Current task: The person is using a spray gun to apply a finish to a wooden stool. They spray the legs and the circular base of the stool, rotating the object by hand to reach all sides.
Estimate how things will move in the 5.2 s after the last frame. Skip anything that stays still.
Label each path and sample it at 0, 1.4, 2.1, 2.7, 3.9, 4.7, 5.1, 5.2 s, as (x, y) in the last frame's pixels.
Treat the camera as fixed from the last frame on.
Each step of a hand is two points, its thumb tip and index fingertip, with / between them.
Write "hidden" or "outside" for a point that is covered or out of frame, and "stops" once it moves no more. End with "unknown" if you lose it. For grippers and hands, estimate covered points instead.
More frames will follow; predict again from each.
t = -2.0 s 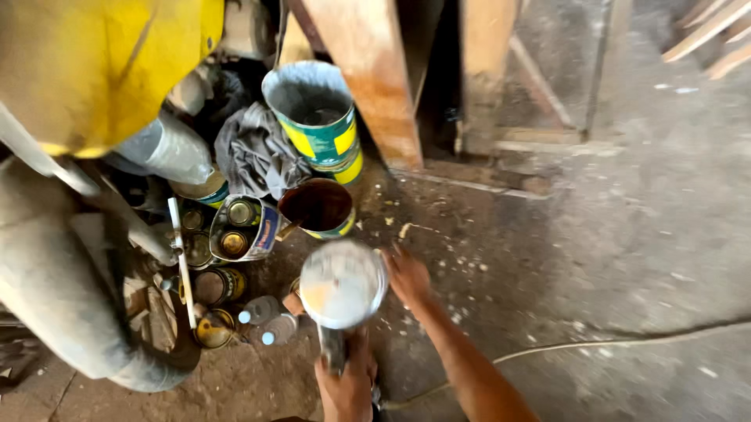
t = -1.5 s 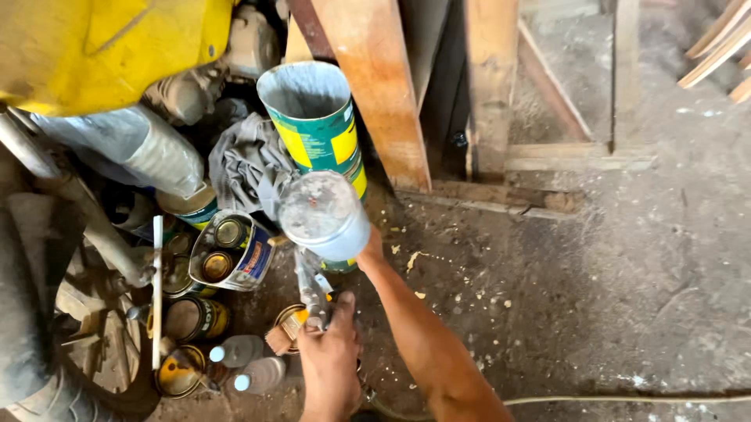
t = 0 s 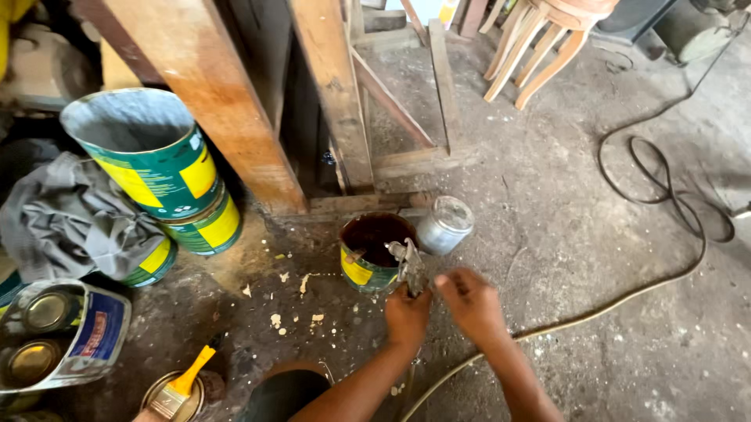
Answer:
metal spray gun with cup: (422, 244) (431, 238) stops
long air hose: (622, 299) (627, 282) (628, 280) (629, 281) (622, 281) (636, 284) (632, 277) (631, 278)
left hand: (427, 290)/(425, 297) (442, 280)/(435, 287) (444, 276)/(446, 281) (448, 276)/(443, 286) stops

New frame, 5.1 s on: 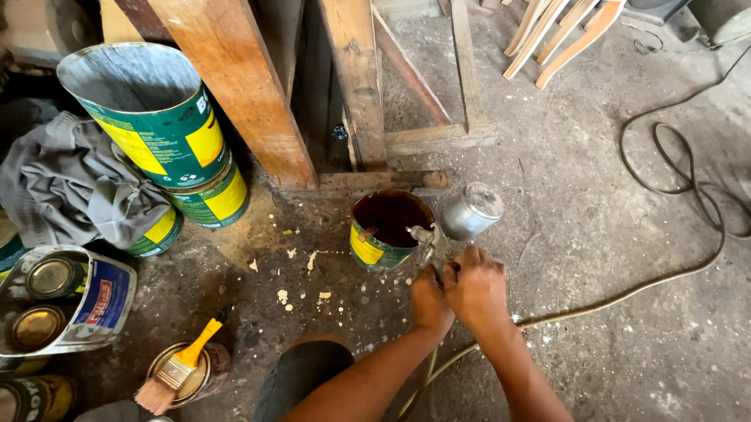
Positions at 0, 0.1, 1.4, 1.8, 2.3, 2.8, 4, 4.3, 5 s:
right hand: (448, 267)/(463, 265) (447, 268)/(463, 268) (445, 264)/(459, 274) (446, 266)/(460, 269) (450, 274)/(460, 263) (448, 269)/(450, 261) (481, 262)/(472, 254) (439, 258)/(450, 254) (456, 260)/(459, 261)

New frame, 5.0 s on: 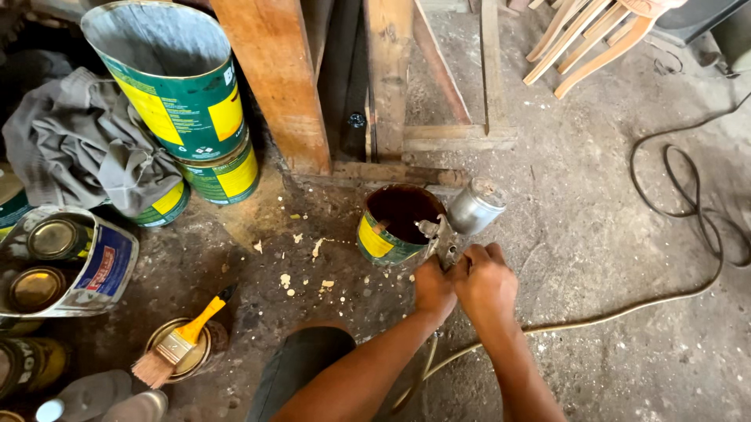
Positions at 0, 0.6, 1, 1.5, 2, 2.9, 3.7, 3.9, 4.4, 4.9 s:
right hand: (465, 260)/(467, 262) (461, 258)/(464, 261) (464, 262)/(466, 261) (459, 254)/(462, 255) (462, 257)/(464, 255) (465, 262)/(466, 262) (464, 259)/(465, 258) (464, 259)/(466, 255) (462, 253)/(467, 257) (453, 250)/(469, 255)

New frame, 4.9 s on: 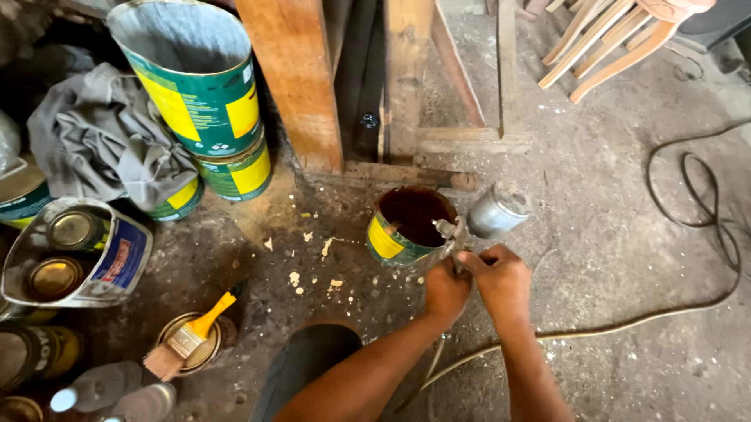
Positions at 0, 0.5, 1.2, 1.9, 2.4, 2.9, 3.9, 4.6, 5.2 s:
metal spray gun with cup: (469, 229) (460, 224) (462, 223) (462, 220) (464, 220) (461, 217) (457, 214) (456, 214) (463, 215)
long air hose: (657, 314) (653, 307) (658, 305) (660, 304) (660, 307) (654, 303) (655, 306) (646, 299) (645, 296)
small metal spray gun needle and knob: hidden (498, 268) (495, 265) (485, 256) (482, 255) (487, 257) (495, 262) (495, 247) (485, 244)
right hand: (465, 256)/(481, 261) (506, 274)/(496, 262) (497, 263)/(497, 260) (483, 259)/(487, 259) (482, 260)/(487, 258) (510, 263)/(495, 265) (487, 261)/(491, 259) (489, 254)/(495, 243) (482, 251)/(489, 242)

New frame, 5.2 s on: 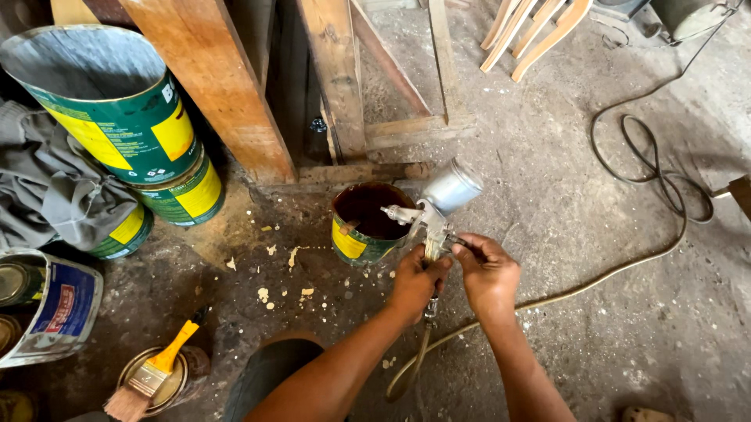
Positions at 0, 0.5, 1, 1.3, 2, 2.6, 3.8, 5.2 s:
left hand: (450, 260)/(441, 261) (451, 267)/(445, 265) (454, 267)/(448, 265) (456, 269)/(449, 267) (456, 268)/(449, 266) (452, 268)/(450, 262) (449, 268)/(443, 267) (434, 264)/(430, 265)
right hand: (456, 248)/(461, 238) (453, 249)/(459, 240) (457, 245)/(460, 238) (463, 240)/(465, 252) (458, 243)/(467, 256) (455, 245)/(466, 254) (455, 240)/(460, 252) (443, 237)/(449, 243)

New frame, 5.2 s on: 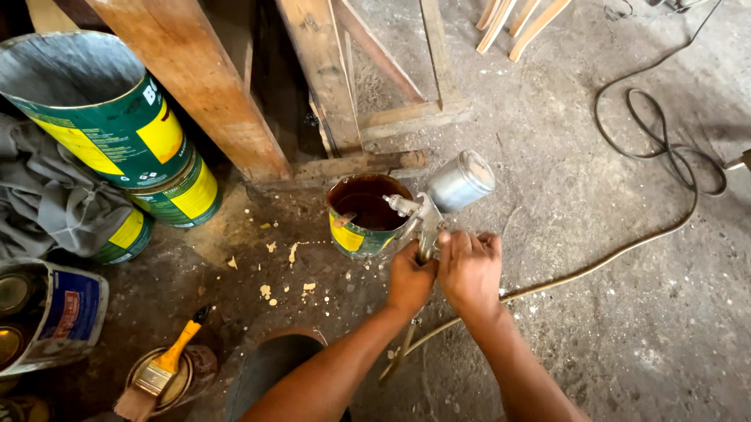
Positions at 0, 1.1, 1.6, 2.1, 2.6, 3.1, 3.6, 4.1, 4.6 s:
metal spray gun with cup: (434, 207) (436, 207) (462, 216) (631, 300) outside outside outside outside outside
long air hose: (616, 252) (625, 258) (653, 258) outside outside outside outside (673, 239) (712, 164)
left hand: (435, 260)/(431, 261) (439, 260)/(442, 253) (454, 278)/(448, 255) outside/(507, 411) outside (604, 342)/(583, 303) outside (585, 203)/(582, 202) (655, 114)/(640, 108)
right hand: (443, 233)/(448, 239) (430, 247)/(448, 239) (430, 260)/(425, 253) (576, 397)/(564, 382) outside outside outside outside outside

